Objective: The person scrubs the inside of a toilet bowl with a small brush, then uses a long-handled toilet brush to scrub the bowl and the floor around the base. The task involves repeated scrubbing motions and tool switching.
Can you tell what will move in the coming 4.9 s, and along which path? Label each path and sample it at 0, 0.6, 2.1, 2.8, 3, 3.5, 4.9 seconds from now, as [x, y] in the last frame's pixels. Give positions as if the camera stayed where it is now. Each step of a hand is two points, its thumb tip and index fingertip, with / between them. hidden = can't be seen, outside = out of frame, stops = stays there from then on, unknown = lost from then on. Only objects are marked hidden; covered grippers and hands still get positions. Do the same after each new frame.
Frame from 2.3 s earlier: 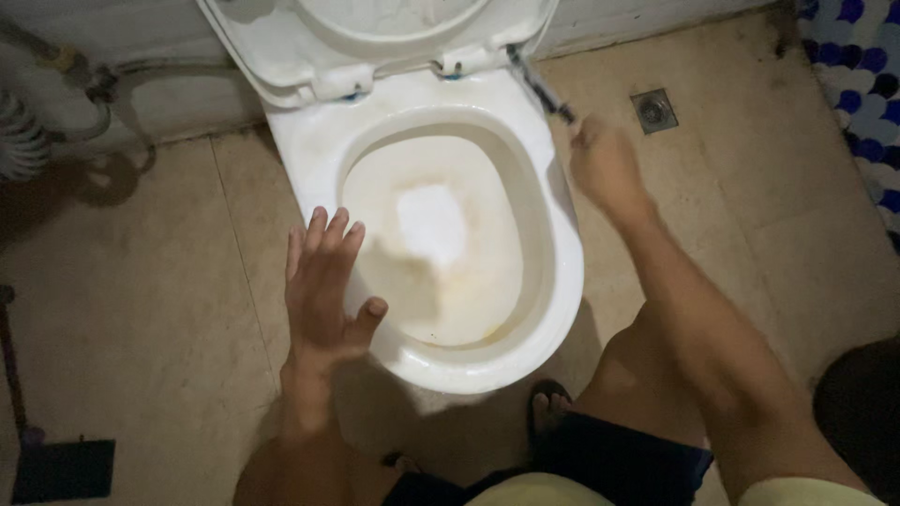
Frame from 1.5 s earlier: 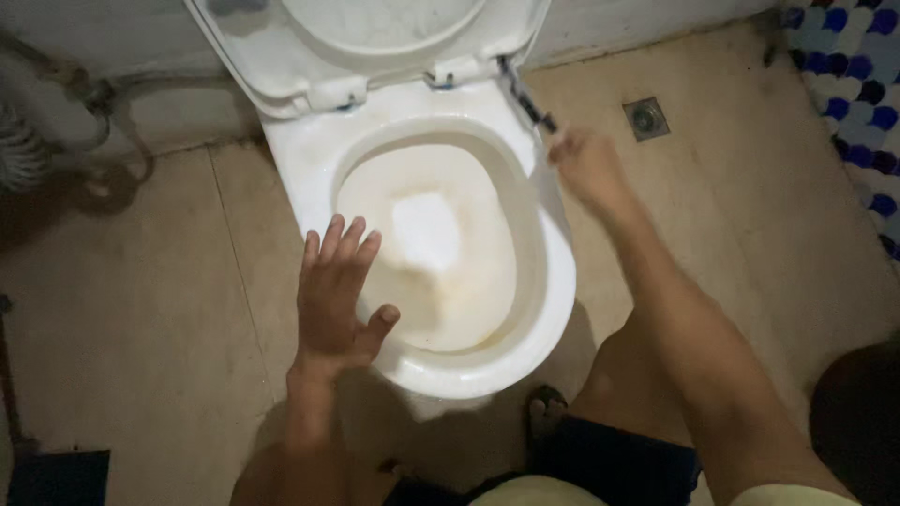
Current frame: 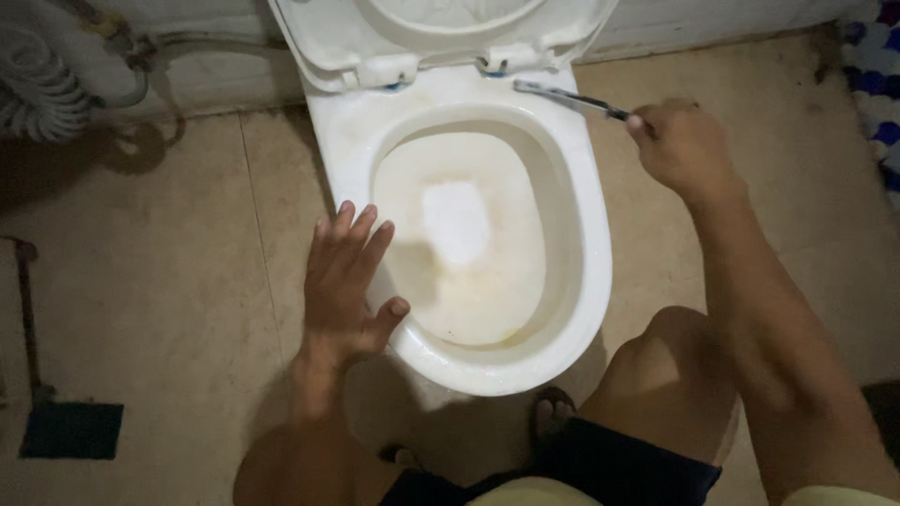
small black-handled scrub brush: [579, 101] [504, 77] [566, 104] [583, 129] [584, 82] [576, 97] [581, 121]
left hand: [408, 301]/[387, 229] [400, 298]/[382, 225] [414, 302]/[394, 229] [413, 304]/[396, 223] [418, 309]/[399, 226] [421, 305]/[406, 221] [429, 290]/[417, 212]
right hand: [627, 117]/[632, 117] [555, 93]/[570, 103] [618, 131]/[624, 132] [623, 154]/[627, 160] [616, 112]/[621, 127] [612, 142]/[619, 157] [616, 150]/[627, 166]

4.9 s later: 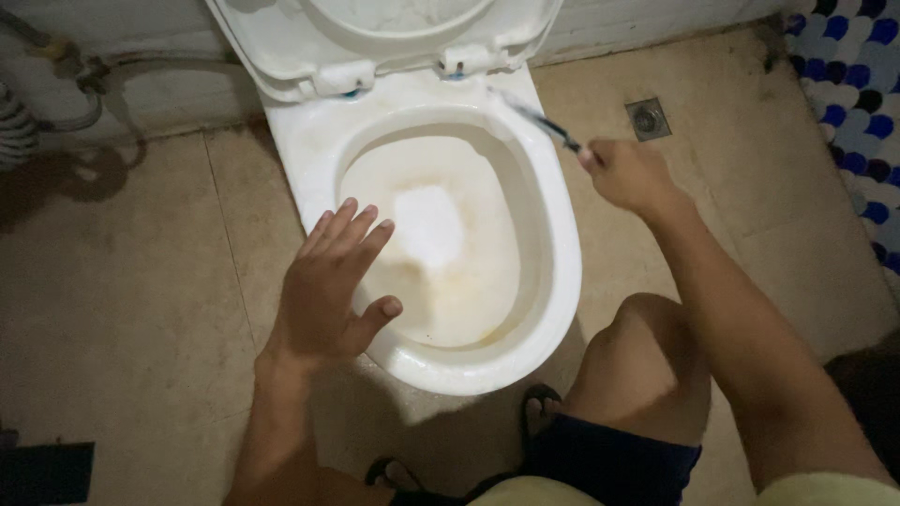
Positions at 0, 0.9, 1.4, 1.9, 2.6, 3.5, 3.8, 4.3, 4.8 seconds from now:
small black-handled scrub brush: [543, 122] [539, 97] [533, 106] [534, 99] [525, 99] [543, 101] [551, 109] [549, 137] [506, 88]
right hand: [579, 148]/[592, 162] [572, 124]/[572, 115] [576, 145]/[575, 142] [574, 131]/[570, 128] [571, 130]/[563, 128] [588, 133]/[585, 135] [605, 148]/[592, 140] [607, 166]/[598, 159] [560, 110]/[557, 104]

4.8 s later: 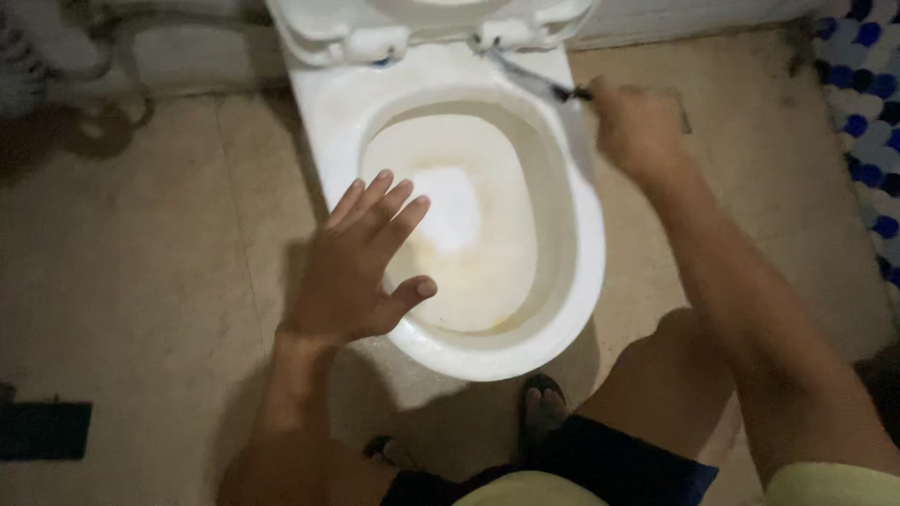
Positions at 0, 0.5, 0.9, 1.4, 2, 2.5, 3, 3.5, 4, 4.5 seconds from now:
small black-handled scrub brush: [543, 83] [500, 70] [484, 79] [481, 99] [485, 99] [491, 113] [458, 92] [488, 80] [484, 92] [473, 76]
left hand: [438, 287]/[420, 204] [428, 284]/[412, 202] [424, 289]/[405, 206] [411, 284]/[391, 202] [411, 287]/[395, 203] [410, 286]/[395, 207] [418, 290]/[402, 208] [416, 285]/[404, 207] [418, 289]/[405, 208] [430, 295]/[411, 216]
right hand: [594, 110]/[591, 104] [547, 98]/[539, 87] [519, 113]/[514, 109] [513, 144]/[507, 142] [519, 144]/[510, 139] [520, 145]/[519, 141] [503, 137]/[498, 131] [526, 127]/[520, 123] [519, 129]/[517, 124] [507, 115]/[505, 111]

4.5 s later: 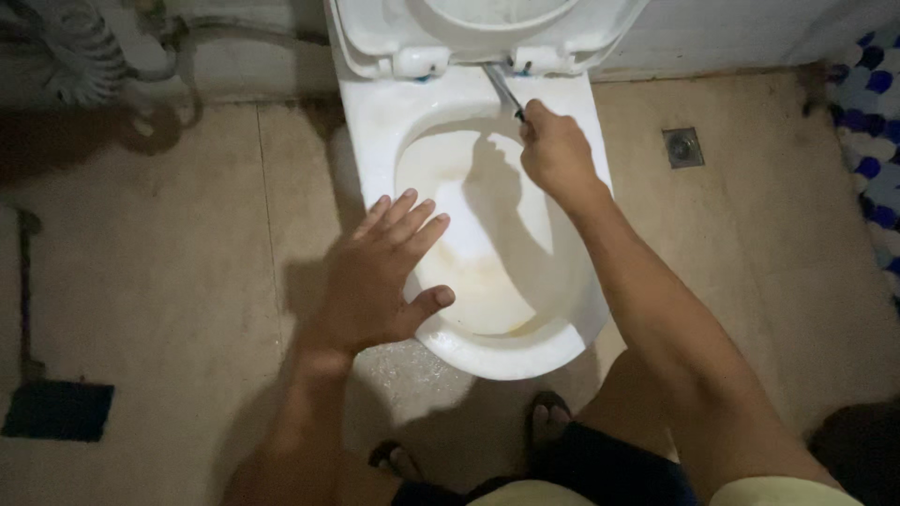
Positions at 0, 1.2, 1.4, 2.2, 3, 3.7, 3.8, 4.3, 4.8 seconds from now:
small black-handled scrub brush: [506, 93] [517, 101] [515, 100] [498, 123] [450, 104] [445, 106] [415, 125] [408, 101] [437, 111]
left hand: [458, 296]/[443, 220] [449, 289]/[435, 215] [448, 289]/[435, 213] [443, 279]/[427, 203] [437, 275]/[418, 202] [428, 278]/[413, 208] [425, 280]/[415, 206] [418, 275]/[409, 208] [416, 278]/[405, 210]
right hand: [536, 132]/[534, 128] [542, 147]/[541, 139] [541, 142]/[541, 133] [542, 159]/[541, 154] [485, 131]/[493, 131] [478, 137]/[480, 135] [454, 161]/[463, 160] [445, 140]/[444, 137] [467, 146]/[468, 144]

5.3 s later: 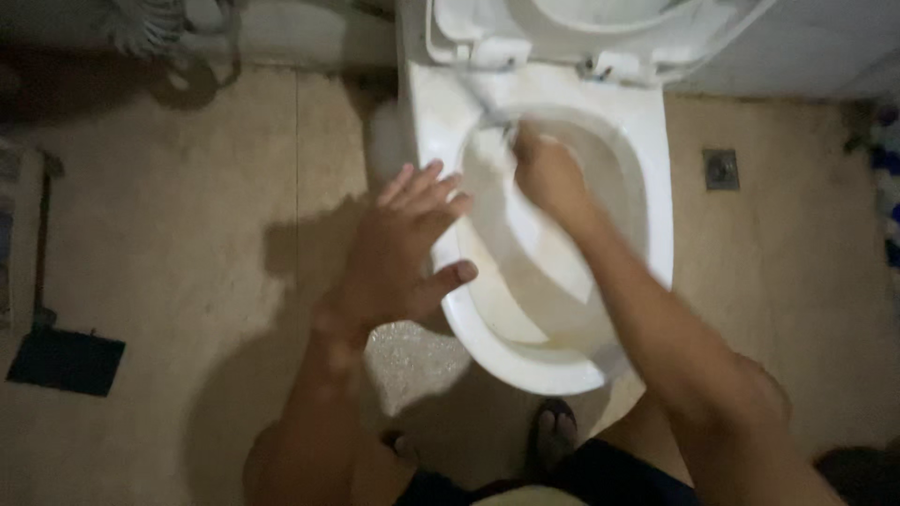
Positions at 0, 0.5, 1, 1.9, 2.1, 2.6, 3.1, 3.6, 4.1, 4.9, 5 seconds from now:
small black-handled scrub brush: [488, 104] [485, 114] [491, 110] [430, 96] [423, 142] [434, 96] [444, 96] [446, 63] [422, 84] [444, 191] [457, 156]
left hand: [476, 271]/[470, 200] [464, 254]/[456, 184] [471, 240]/[464, 180] [425, 146]/[422, 154] [400, 185]/[398, 196] [379, 140]/[376, 116] [401, 116]/[406, 112] [410, 89]/[406, 89] [389, 108]/[390, 100] [410, 211]/[399, 210] [418, 196]/[410, 202]
right hand: [513, 148]/[517, 146] [521, 137]/[521, 134] [535, 148]/[540, 144] [462, 197]/[464, 174] [624, 261]/[624, 235] [735, 334]/[754, 311] [788, 349]/[808, 347] [714, 351]/[724, 335] [693, 354]/[693, 334] [642, 350]/[637, 331] [640, 355]/[631, 334]

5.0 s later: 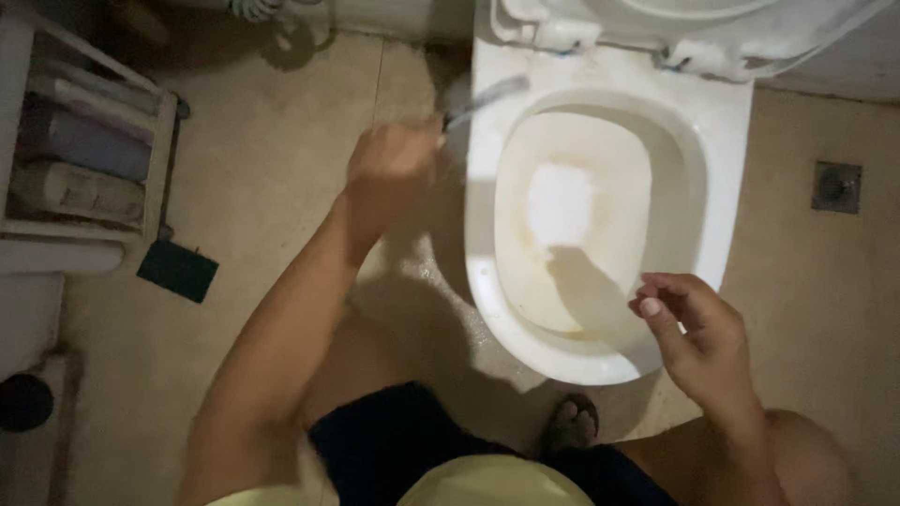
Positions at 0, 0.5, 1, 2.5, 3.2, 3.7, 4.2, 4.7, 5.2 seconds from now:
small black-handled scrub brush: [475, 104] [473, 92] [603, 133] [544, 88] [591, 103] [594, 115] [580, 77] [569, 98] [628, 104]
left hand: [436, 144]/[430, 151] [434, 135]/[429, 138] [572, 193]/[552, 145] [400, 201]/[394, 185] [433, 207]/[425, 177] [438, 203]/[427, 172] [437, 208]/[423, 176] [430, 203]/[413, 174] [440, 217]/[424, 183]
right hand: [646, 305]/[642, 287] [627, 296]/[624, 278] [566, 180]/[546, 205] [568, 126]/[574, 134] [612, 144]/[619, 156] [616, 171]/[622, 144] [589, 118]/[588, 100] [581, 149]/[584, 133] [654, 183]/[648, 152]

